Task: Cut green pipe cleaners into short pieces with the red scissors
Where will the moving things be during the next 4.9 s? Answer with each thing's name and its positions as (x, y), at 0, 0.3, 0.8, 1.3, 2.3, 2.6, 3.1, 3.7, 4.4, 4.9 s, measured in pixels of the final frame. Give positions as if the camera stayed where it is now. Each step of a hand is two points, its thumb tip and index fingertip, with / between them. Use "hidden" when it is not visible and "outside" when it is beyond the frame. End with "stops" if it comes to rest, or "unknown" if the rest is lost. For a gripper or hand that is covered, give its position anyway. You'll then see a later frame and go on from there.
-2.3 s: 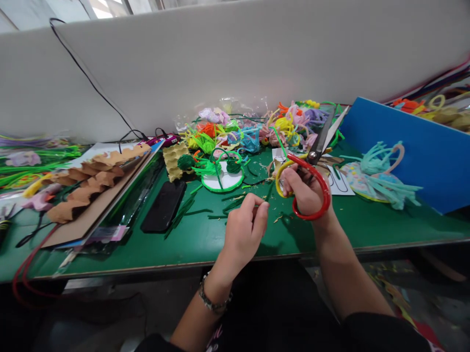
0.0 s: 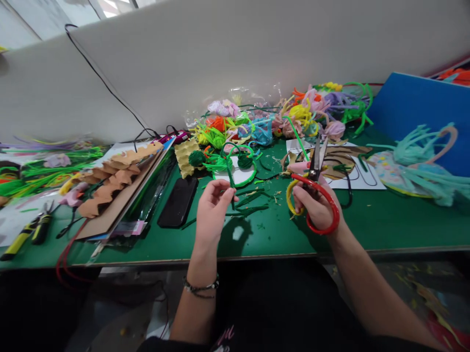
red-handled scissors: (314, 179) (299, 174) (292, 168) (315, 171) (310, 174) (302, 181) (310, 166) (307, 173) (312, 167) (294, 177)
short dark green pipe cleaner: (232, 194) (250, 192) (236, 206) (219, 211) (199, 215) stops
short dark green pipe cleaner: (232, 215) (232, 215) (232, 215) (232, 215) (240, 213) (233, 179) (278, 181) (278, 183) (286, 178) (283, 160)
left hand: (234, 189)/(229, 186) (252, 194)/(245, 188) (240, 205)/(238, 199) (211, 211)/(219, 207) (236, 215)/(237, 216) (244, 192)/(244, 196) (278, 185)/(274, 183) (280, 187)/(279, 181) (284, 187)/(285, 190) (280, 166)/(279, 150)
right hand: (292, 187)/(296, 199) (275, 185)/(277, 189) (270, 179)/(273, 187) (293, 178)/(297, 188) (290, 183)/(296, 199) (285, 188)/(287, 201) (283, 179)/(282, 176) (285, 181)/(283, 187) (294, 171)/(293, 174) (283, 190)/(269, 180)

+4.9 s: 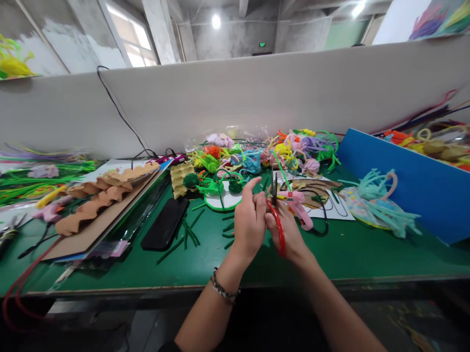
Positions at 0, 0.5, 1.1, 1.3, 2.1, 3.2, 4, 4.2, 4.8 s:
red-handled scissors: (274, 203) (272, 206) (272, 208) (271, 208) (269, 210) (267, 215) (271, 213) stops
left hand: (262, 193)/(262, 180) (261, 198)/(265, 190) (267, 201)/(269, 204) (265, 200)/(269, 195) (267, 208)/(269, 189) stops
right hand: (265, 214)/(254, 205) (264, 218)/(251, 215) (264, 219)/(255, 218) (262, 219)/(252, 216) (258, 227)/(255, 213) (257, 236)/(252, 217) (264, 237)/(254, 220) (268, 234)/(260, 227) (269, 225)/(268, 234)

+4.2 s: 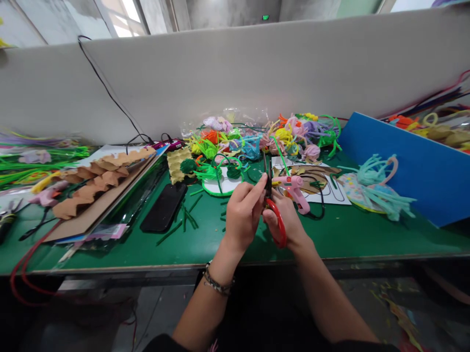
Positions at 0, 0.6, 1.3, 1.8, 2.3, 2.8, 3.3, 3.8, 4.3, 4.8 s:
red-handled scissors: (269, 196) (269, 195) (271, 196) (272, 198) (273, 200) (272, 199) (272, 198) (288, 178) (294, 174) (302, 176)
short dark green pipe cleaner: (267, 178) (268, 177) (269, 176) (269, 177) (271, 179) (270, 179) (269, 180) (268, 186) (271, 185) (274, 194)
left hand: (266, 194)/(270, 175) (265, 193)/(271, 173) (265, 194)/(272, 174) (263, 193)/(272, 175) (265, 197)/(273, 177) (265, 196)/(273, 178) (265, 196)/(272, 178) (266, 193)/(269, 184) (268, 195)/(274, 188) (272, 202)/(270, 186)
right hand: (266, 214)/(258, 209) (267, 206)/(265, 216) (269, 213)/(262, 210) (271, 214)/(266, 217) (273, 214)/(268, 218) (270, 210)/(264, 213) (264, 209)/(264, 211) (268, 184)/(271, 186) (274, 178)/(275, 181) (284, 180)/(283, 189)

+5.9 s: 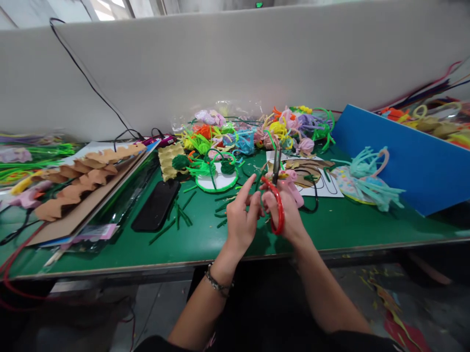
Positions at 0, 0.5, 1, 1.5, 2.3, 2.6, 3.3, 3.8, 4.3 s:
red-handled scissors: (274, 184) (262, 191) (264, 194) (264, 198) (264, 198) stops
left hand: (259, 193)/(255, 176) (257, 189)/(255, 174) (253, 189)/(252, 178) (260, 199)/(261, 180) (261, 201)/(262, 182) (262, 203)/(264, 182) (262, 204)/(264, 183) (261, 203)/(266, 183) (257, 200)/(261, 183)
right hand: (264, 190)/(260, 191) (252, 203)/(247, 202) (255, 209)/(244, 200) (255, 211)/(246, 204) (259, 211)/(251, 215) (260, 211)/(248, 209) (261, 211)/(253, 213) (267, 216)/(250, 211) (263, 210)/(255, 213)

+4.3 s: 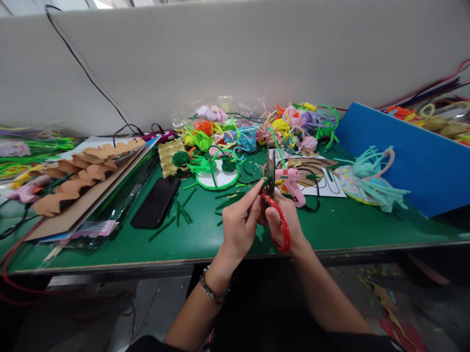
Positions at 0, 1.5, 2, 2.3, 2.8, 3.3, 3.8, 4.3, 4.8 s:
red-handled scissors: (269, 194) (268, 198) (272, 201) (278, 196) (289, 181) (283, 178) (269, 192) (266, 204) (266, 209)
short dark green pipe cleaner: (267, 178) (266, 180) (267, 183) (269, 186) (266, 191) (262, 192) (253, 183) (256, 189) (257, 192)
left hand: (260, 199)/(264, 182) (260, 203)/(266, 185) (260, 204)/(266, 188) (260, 203)/(266, 186) (268, 198)/(264, 198) (267, 197)/(265, 199) (258, 193)/(252, 182) (255, 198)/(256, 205) (257, 204)/(258, 214)
right hand: (267, 210)/(257, 213) (262, 212)/(262, 221) (274, 224)/(263, 229) (278, 209)/(262, 216) (269, 190)/(266, 197) (262, 188)/(267, 190) (254, 205)/(259, 204) (260, 225)/(249, 214) (265, 235)/(245, 215)

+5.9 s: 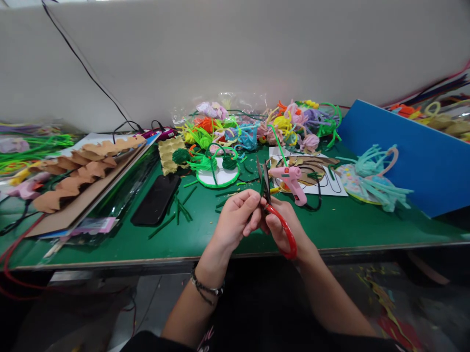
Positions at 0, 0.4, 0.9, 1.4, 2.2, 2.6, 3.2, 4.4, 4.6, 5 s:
red-handled scissors: (267, 199) (269, 195) (268, 200) (270, 205) (299, 188) (273, 199) (269, 196) (270, 200) stops
left hand: (263, 192)/(265, 205) (262, 189)/(264, 202) (263, 194)/(264, 207) (264, 200)/(266, 213) (262, 201)/(261, 205) (258, 193)/(259, 192) (265, 194)/(267, 190) (265, 203)/(265, 196) stops
right hand: (269, 218)/(248, 215) (270, 213)/(250, 212) (268, 220)/(251, 214) (267, 225)/(255, 217) (277, 195)/(270, 200) (258, 209)/(262, 207) (260, 207)/(261, 204) (257, 210)/(256, 209) (259, 208)/(258, 215) (268, 213)/(266, 224)

